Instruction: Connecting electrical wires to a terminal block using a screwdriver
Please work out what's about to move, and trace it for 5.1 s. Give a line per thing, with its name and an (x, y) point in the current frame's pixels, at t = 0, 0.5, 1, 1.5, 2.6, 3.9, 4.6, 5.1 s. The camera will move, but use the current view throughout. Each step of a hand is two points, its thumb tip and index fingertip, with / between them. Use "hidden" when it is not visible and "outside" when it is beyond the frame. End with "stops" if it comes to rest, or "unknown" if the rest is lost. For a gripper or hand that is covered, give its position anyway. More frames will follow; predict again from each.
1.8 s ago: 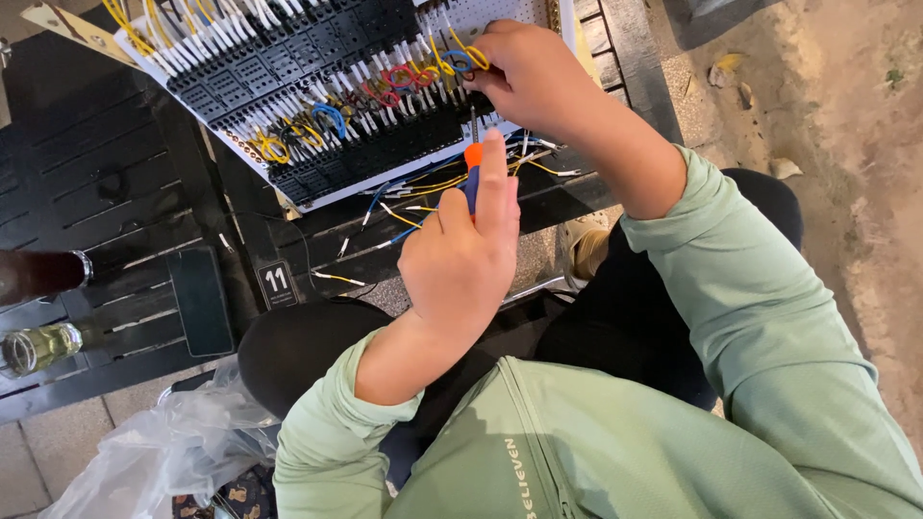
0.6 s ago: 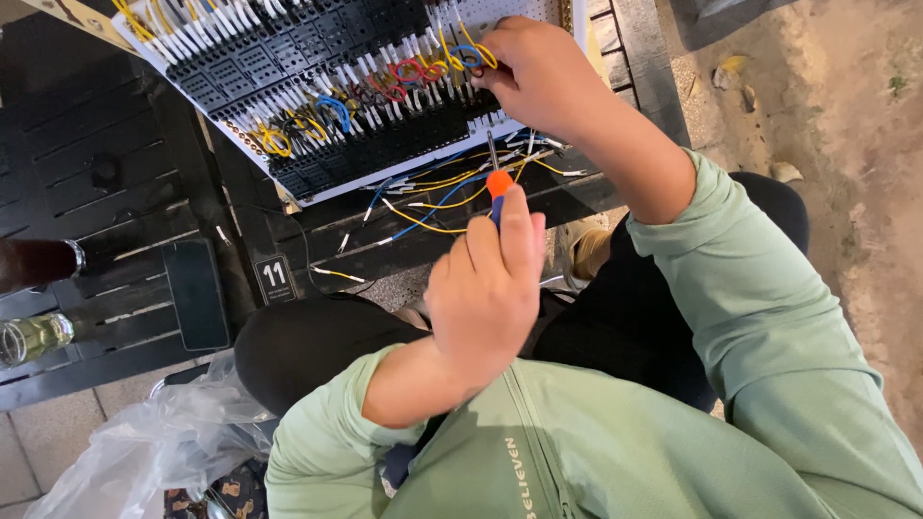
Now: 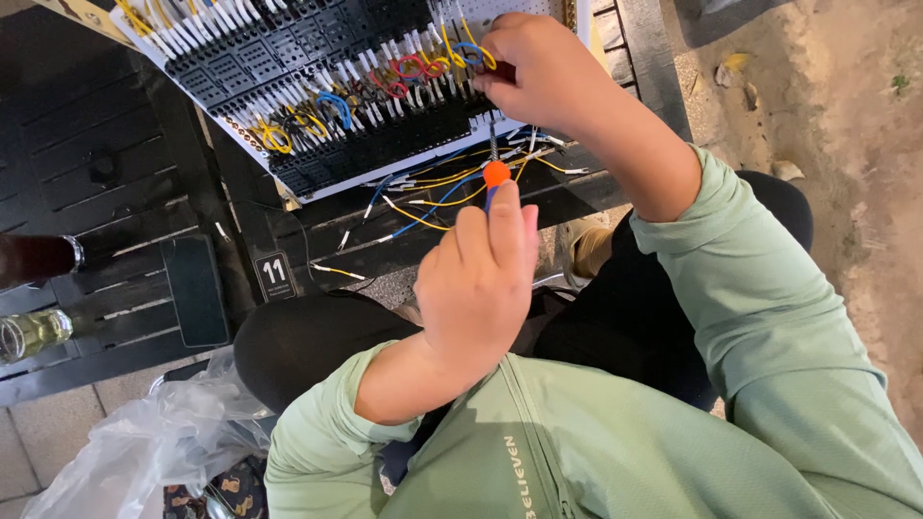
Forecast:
orange and blue screwdriver: (496, 176) (490, 154) (498, 147) (479, 153) (485, 154) (501, 179) (491, 158) (508, 191)
left hand: (533, 209)/(506, 185) (523, 190)/(500, 167) (542, 184)/(528, 140) (497, 182)/(511, 134) (490, 183)/(565, 147) (479, 167)/(551, 130) (502, 179)/(577, 164) (511, 206)/(570, 218)
right hand: (481, 82)/(509, 76) (483, 81)/(511, 78) (484, 80)/(515, 77) (482, 82)/(518, 76) (483, 81)/(521, 77) (484, 84)/(521, 79) (484, 83)/(516, 85) (509, 96)/(469, 64)

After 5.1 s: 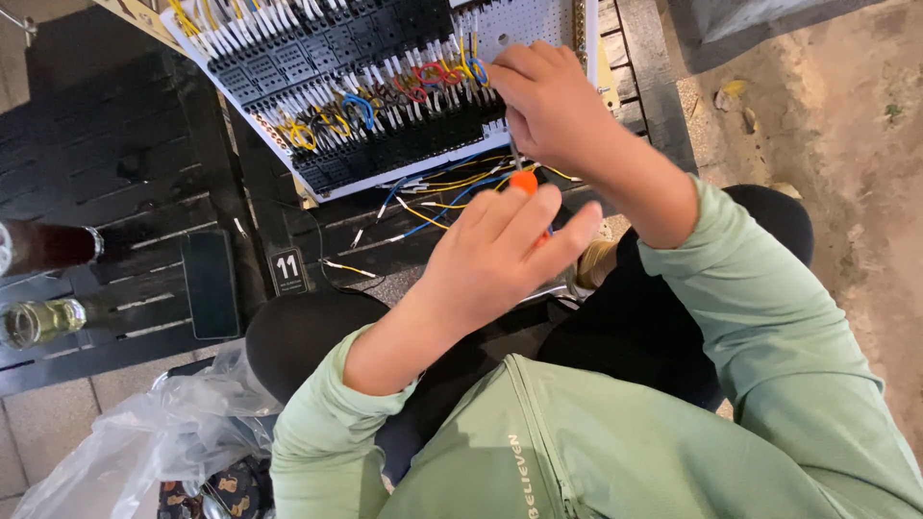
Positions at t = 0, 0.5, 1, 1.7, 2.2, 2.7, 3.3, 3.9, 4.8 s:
orange and blue screwdriver: (524, 182) (331, 151) (267, 132) (270, 123) (474, 27) (517, 21) (534, 29) hidden hidden
left hand: (525, 196)/(580, 206) (283, 180)/(262, 168) (213, 156)/(207, 151) (222, 150)/(201, 148) (463, 56)/(469, 32) (514, 55)/(540, 35) (533, 50)/(540, 74) (521, 45)/outside (536, 15)/(475, 26)
right hand: (522, 104)/(486, 74) (505, 124)/(482, 110) (457, 194)/(460, 188) (529, 74)/(534, 77) (521, 77)/(524, 88) (518, 73)/(544, 88) (524, 73)/(525, 83) (516, 69)/(517, 83) (515, 63)/(515, 76)

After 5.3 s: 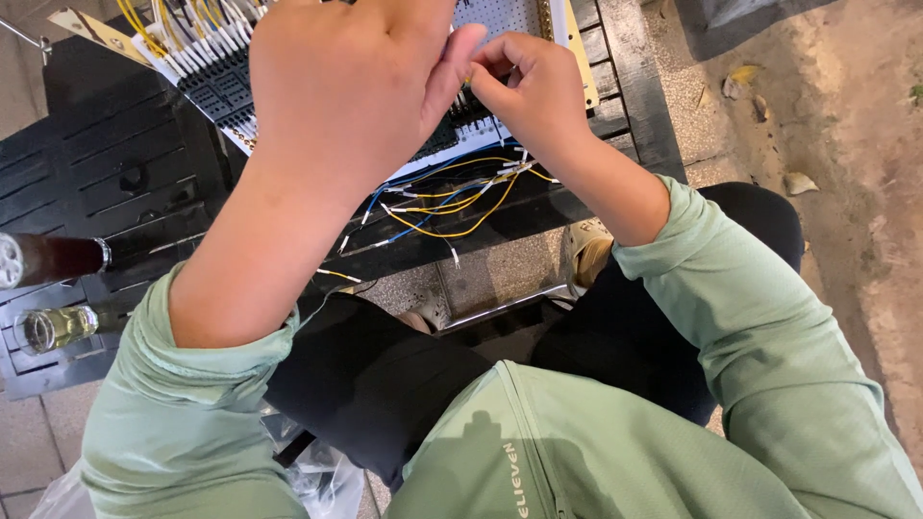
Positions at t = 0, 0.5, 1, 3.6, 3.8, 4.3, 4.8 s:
orange and blue screwdriver: hidden hidden (435, 8) (441, 17) (425, 34) (391, 71) (378, 75)
short black wire with white ends: hidden hidden (461, 52) hidden hidden (481, 44) (450, 28)
right hand: (471, 69)/(477, 81) (472, 67)/(473, 76) (474, 69)/(472, 77) (462, 63)/(481, 74) (465, 74)/(493, 77) (499, 34)/(496, 40) (444, 4)/outside

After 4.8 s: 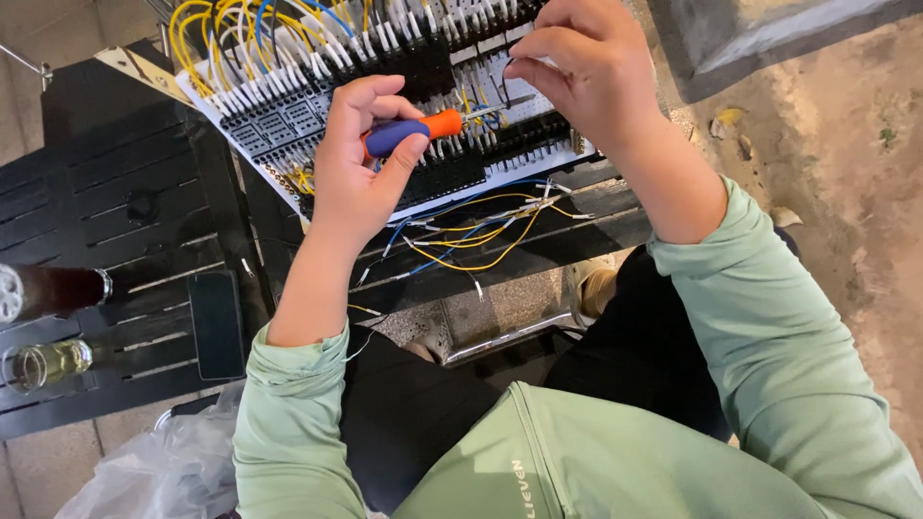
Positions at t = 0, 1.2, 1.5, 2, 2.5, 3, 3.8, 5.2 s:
orange and blue screwdriver: (441, 124) (454, 123) (455, 117) (427, 104) (465, 133) (459, 136) (447, 131) (457, 135)
short black wire with white ends: (505, 81) (514, 102) (513, 86) (535, 98) (537, 100) (517, 108) (519, 100) (515, 97)
left hand: (420, 137)/(400, 87) (424, 130)/(397, 92) (417, 127)/(391, 96) (391, 121)/(370, 99) (438, 144)/(415, 105) (427, 142)/(396, 106) (412, 142)/(386, 120) (435, 151)/(419, 125)
right hand: (500, 60)/(518, 55) (491, 130)/(500, 103) (515, 97)/(517, 77) (551, 102)/(518, 75) (520, 47)/(530, 43) (517, 112)/(497, 115) (519, 109)/(499, 79) (529, 78)/(499, 86)

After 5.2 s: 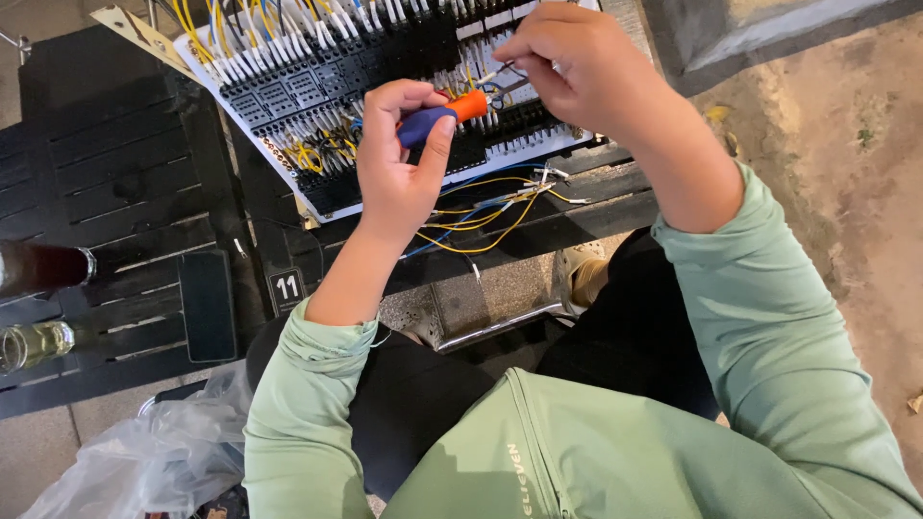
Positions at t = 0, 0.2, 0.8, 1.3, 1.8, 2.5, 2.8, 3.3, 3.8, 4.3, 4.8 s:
orange and blue screwdriver: (466, 107) (466, 105) (488, 124) (458, 96) (454, 103) (456, 109) (413, 131) (482, 192) (516, 194) (526, 181) (538, 178)
left hand: (443, 122)/(429, 95) (441, 120)/(425, 93) (480, 161)/(485, 148) (430, 117)/(421, 113) (427, 119)/(415, 116) (431, 125)/(418, 121) (389, 156)/(373, 153) (490, 223)/(470, 228) (528, 222)/(535, 226) (542, 206)/(546, 215) (556, 199)/(551, 203)
right hand: (536, 54)/(507, 61) (543, 67)/(521, 75) (544, 84)/(506, 60) (513, 80)/(541, 27) (511, 100)/(509, 82) (500, 105)/(508, 95) (501, 103)/(508, 100) (498, 106)/(502, 61) (498, 106)/(502, 89) (505, 112)/(497, 78) (510, 97)/(505, 78)

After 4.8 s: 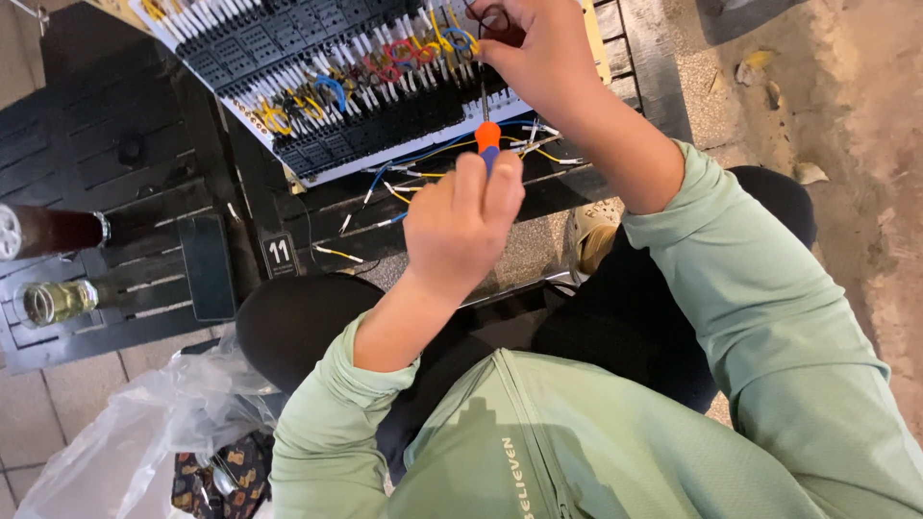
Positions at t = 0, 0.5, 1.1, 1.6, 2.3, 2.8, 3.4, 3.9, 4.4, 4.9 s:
left hand: (507, 160)/(503, 164) (500, 157)/(515, 117) (519, 152)/(477, 106) (498, 183)/(503, 132) (516, 183)/(498, 120) (502, 167)/(490, 118) (534, 180)/(483, 130) (523, 175)/(451, 126) (524, 179)/(468, 128) (530, 186)/(455, 136)
right hand: (481, 47)/(471, 25) (480, 47)/(478, 34) (479, 53)/(466, 24) (469, 56)/(464, 27) (475, 59)/(467, 27) (475, 56)/(469, 28) (473, 57)/(468, 25) (474, 60)/(467, 28) (478, 58)/(469, 30) (474, 65)/(471, 33)

